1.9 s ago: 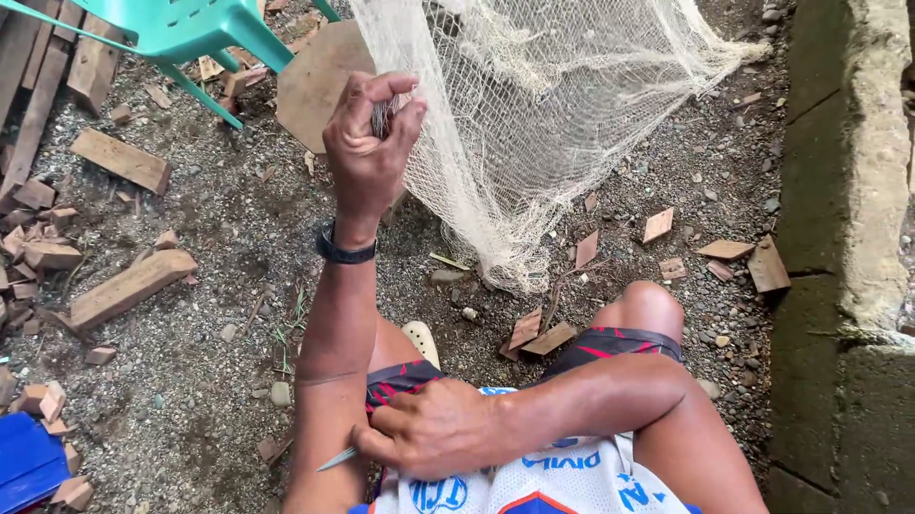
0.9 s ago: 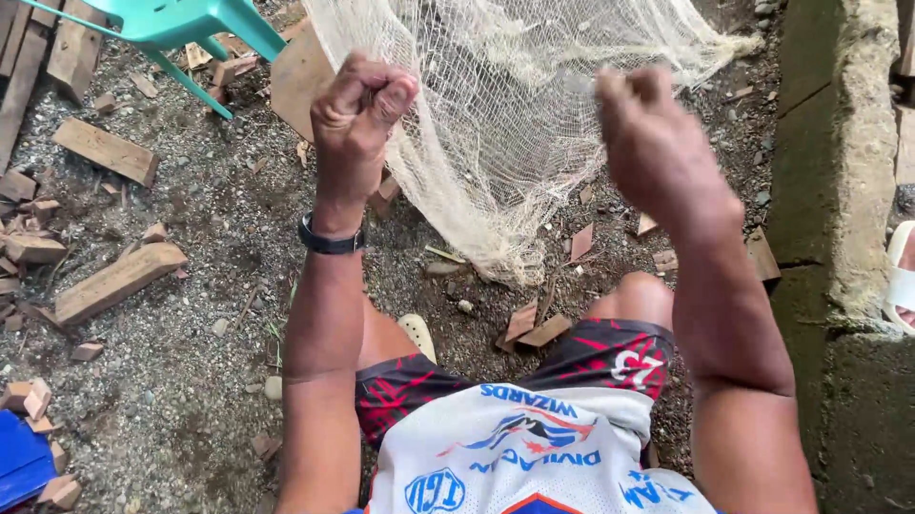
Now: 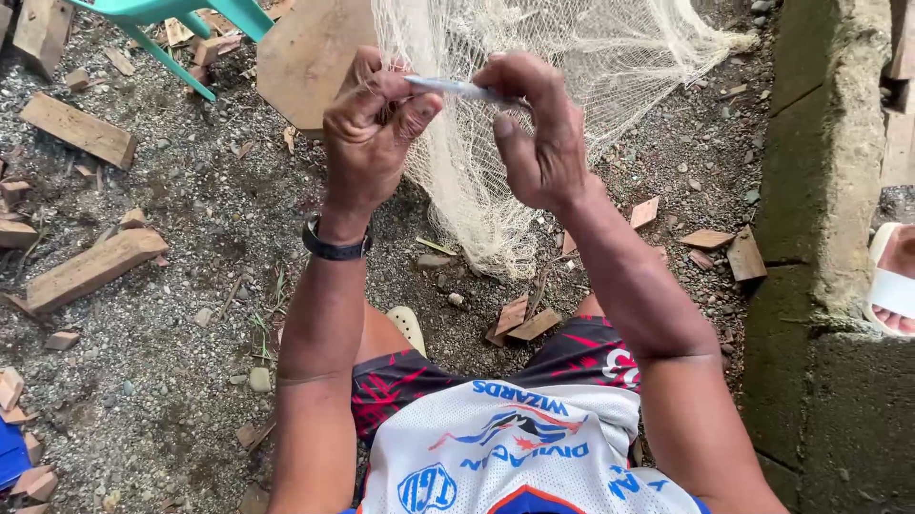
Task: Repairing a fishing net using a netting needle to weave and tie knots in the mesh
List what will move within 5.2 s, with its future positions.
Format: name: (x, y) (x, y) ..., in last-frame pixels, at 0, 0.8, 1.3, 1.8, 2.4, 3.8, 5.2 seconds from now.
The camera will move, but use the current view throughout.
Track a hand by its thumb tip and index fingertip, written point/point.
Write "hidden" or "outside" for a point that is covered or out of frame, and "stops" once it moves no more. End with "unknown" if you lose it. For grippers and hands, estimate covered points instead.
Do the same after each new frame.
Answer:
white fishing net: (479, 128) (482, 131) (580, 105) (591, 90) (551, 112) (484, 128) (507, 134)
gray-blue netting needle: (465, 90) (478, 96) (448, 77) (448, 58) (826, 151) (444, 415) hidden
left hand: (434, 103)/(431, 90) (447, 101)/(448, 95) (471, 109)/(471, 90) (477, 107)/(478, 93) (447, 61)/(441, 62) (411, 86)/(394, 80) (409, 67)/(411, 56)
right hand: (504, 115)/(492, 74) (500, 116)/(493, 93) (506, 124)/(484, 72) (502, 143)/(474, 48) (757, 161)/(745, 148) (448, 413)/(434, 405) outside/(276, 513)

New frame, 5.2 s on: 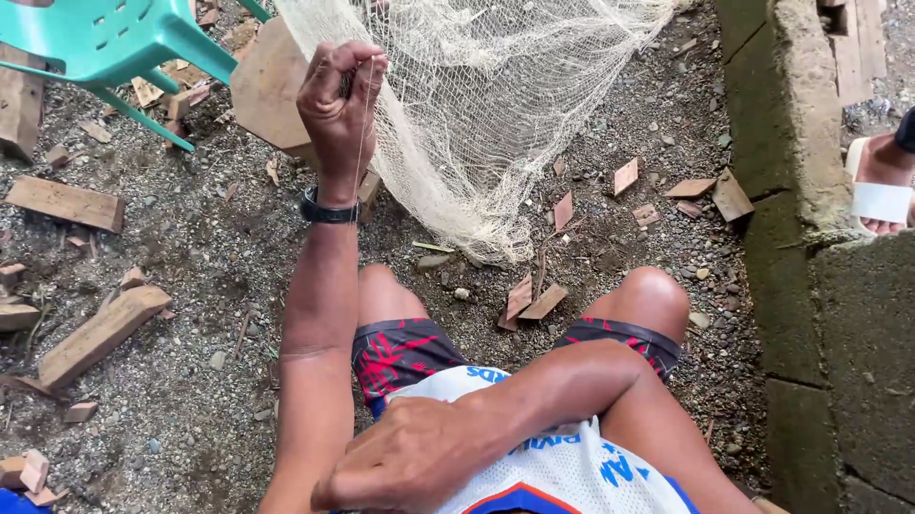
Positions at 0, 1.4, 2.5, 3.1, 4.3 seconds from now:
white fishing net: (479, 107) (460, 132) (539, 89) (480, 77) (538, 106)
gray-blue netting needle: hidden (434, 59) (379, 145) (440, 124) (416, 125)
left hand: (376, 60)/(376, 50) (356, 90)/(376, 83) (375, 120)/(401, 105) (368, 105)/(378, 89) (379, 123)/(397, 113)
right hand: (350, 506)/(328, 501) (458, 52)/(451, 40) (394, 146)/(393, 110) (461, 134)/(447, 111) (442, 155)/(433, 110)

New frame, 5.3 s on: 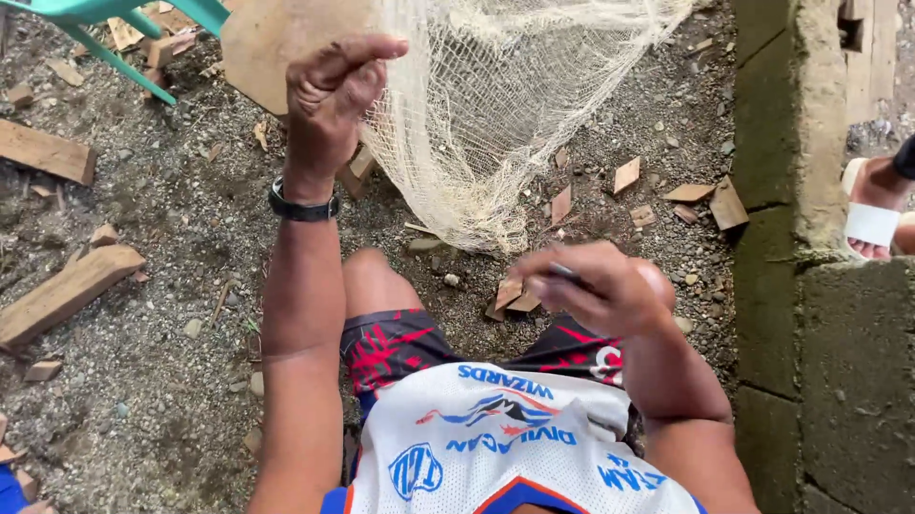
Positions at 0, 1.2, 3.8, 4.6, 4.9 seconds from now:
white fishing net: (500, 100) (473, 96) (475, 124) (501, 94) (487, 99)
gray-blue netting needle: (565, 271) (742, 390) (414, 38) (317, 343) (403, 268)
left hand: (378, 69)/(392, 53) (351, 51)/(360, 43) (378, 85)/(368, 70) (360, 78)/(366, 71) (356, 70)/(348, 64)
right hand: (540, 275)/(517, 262) (807, 427)/(794, 427) (444, 17)/(432, 3) (323, 315)/(305, 305) (405, 272)/(386, 277)

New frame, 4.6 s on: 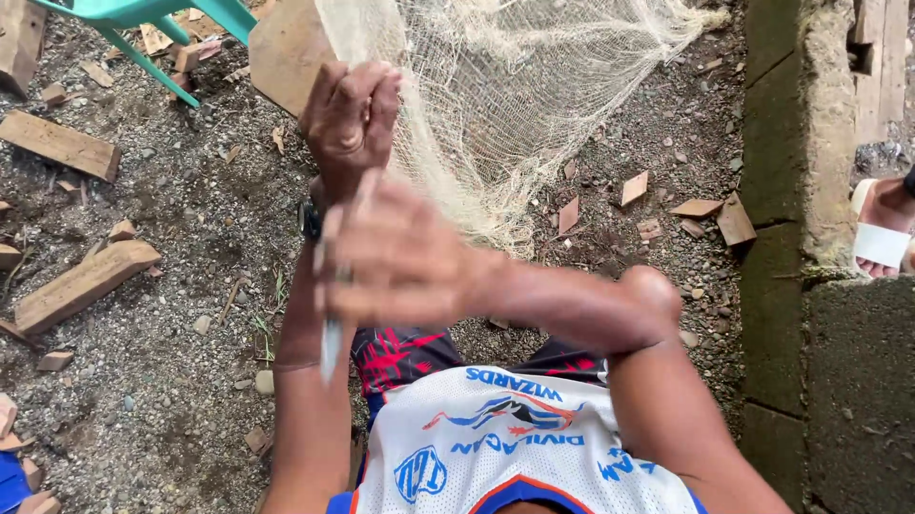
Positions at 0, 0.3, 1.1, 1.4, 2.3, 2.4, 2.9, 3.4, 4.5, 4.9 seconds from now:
white fishing net: (515, 100) (502, 104) (497, 102) (495, 104) (476, 113) (475, 113) (474, 111) (453, 117) (482, 97) (500, 95)
gray-blue netting needle: (333, 326) (416, 262) (529, 196) (590, 161) (462, 337) (454, 360) (531, 365) (771, 368) (757, 444) (632, 497)
left hand: (382, 82)/(388, 75) (378, 74)/(371, 68) (383, 79)/(375, 76) (388, 78)/(385, 74) (321, 91)/(317, 92) (326, 92)/(321, 92) (319, 92)/(314, 92) (338, 95)/(329, 92) (388, 47)/(368, 62) (398, 39)/(391, 60)
right hand: (339, 300)/(323, 288) (417, 266)/(399, 270) (518, 195)/(506, 180) (585, 176)/(599, 147) (473, 338)/(458, 330) (465, 359)/(452, 349) (516, 369)/(507, 377) (734, 371)/(740, 382) (708, 445)/(684, 446) (631, 498)/(585, 496)

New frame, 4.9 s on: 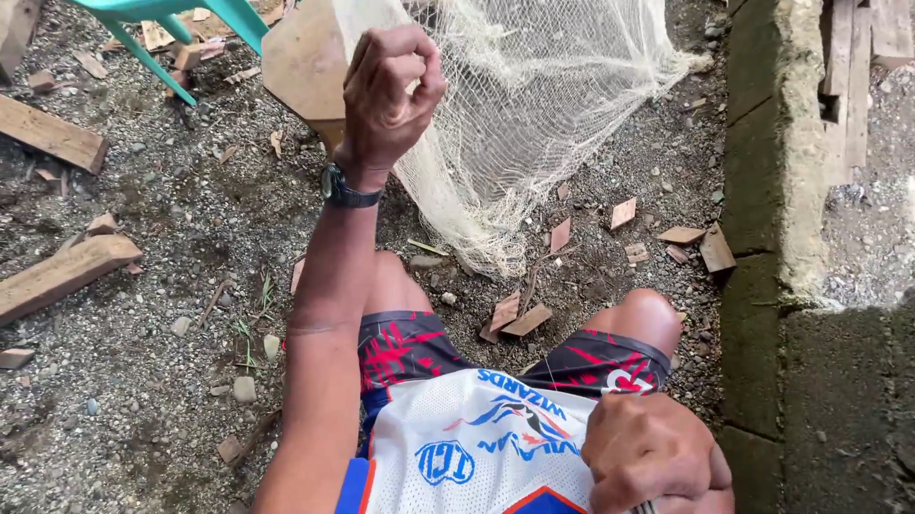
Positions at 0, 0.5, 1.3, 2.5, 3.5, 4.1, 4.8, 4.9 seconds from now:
white fishing net: (522, 114) (519, 124) (519, 126) (480, 139) (489, 149) (499, 126) (488, 155) (487, 154)
gray-blue netting needle: (645, 507) (582, 495) (776, 491) (457, 61) (470, 90) (547, 214) (459, 90) (457, 73)
left hand: (429, 54)/(422, 73) (415, 45)/(427, 36) (428, 74)/(423, 78) (431, 77)/(431, 76) (424, 72)/(426, 73) (408, 69)/(412, 75) (407, 65)/(412, 82) (409, 66)/(416, 83)
right hand: (646, 507)/(596, 507) (576, 495)/(538, 491) (729, 486)/(705, 483) (474, 71)/(476, 54) (495, 90)/(487, 70) (536, 207)/(514, 188) (482, 97)/(460, 67) (482, 79)/(464, 52)

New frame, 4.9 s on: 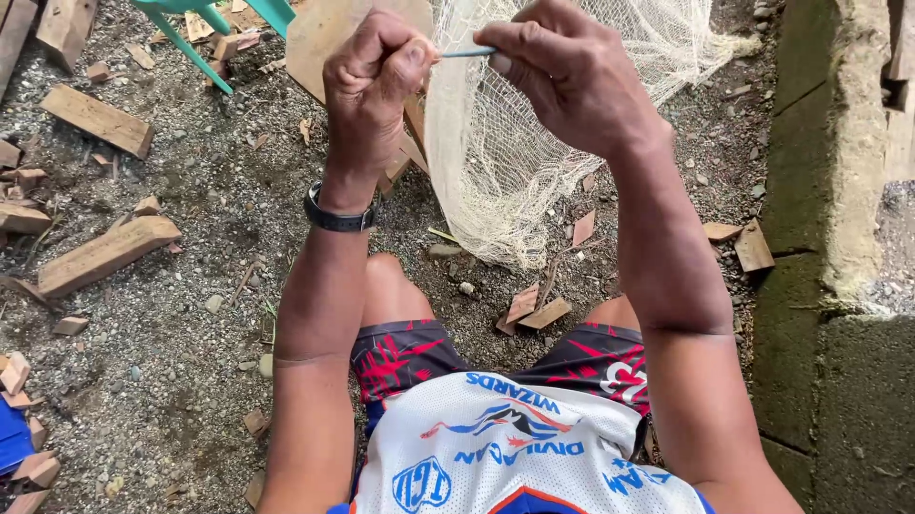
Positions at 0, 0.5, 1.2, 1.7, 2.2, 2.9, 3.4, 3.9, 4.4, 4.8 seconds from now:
white fishing net: (500, 136) (513, 142) (510, 138) (512, 136) (506, 136) (556, 106) (552, 102) (562, 96) (587, 96) (576, 97)
gray-blue netting needle: (472, 53) (470, 43) (476, 48) (479, 45) (472, 46) (740, 238) (482, 324) (423, 366) (394, 377) (387, 393)
left hand: (421, 45)/(430, 63) (423, 47)/(429, 63) (430, 51)/(436, 66) (434, 55)/(437, 67) (432, 58)/(440, 63) (456, 39)/(461, 43) (429, 39)/(430, 40) (432, 50)/(432, 53) outside/(468, 23) (434, 10)/(446, 2)
right hand: (497, 58)/(479, 31) (489, 50)/(476, 21) (493, 53)/(483, 26) (493, 49)/(486, 24) (492, 50)/(482, 28) (720, 234)/(713, 225) (494, 325)/(473, 314) (435, 363)/(423, 346) (406, 371)/(402, 357) (402, 382)/(400, 370)

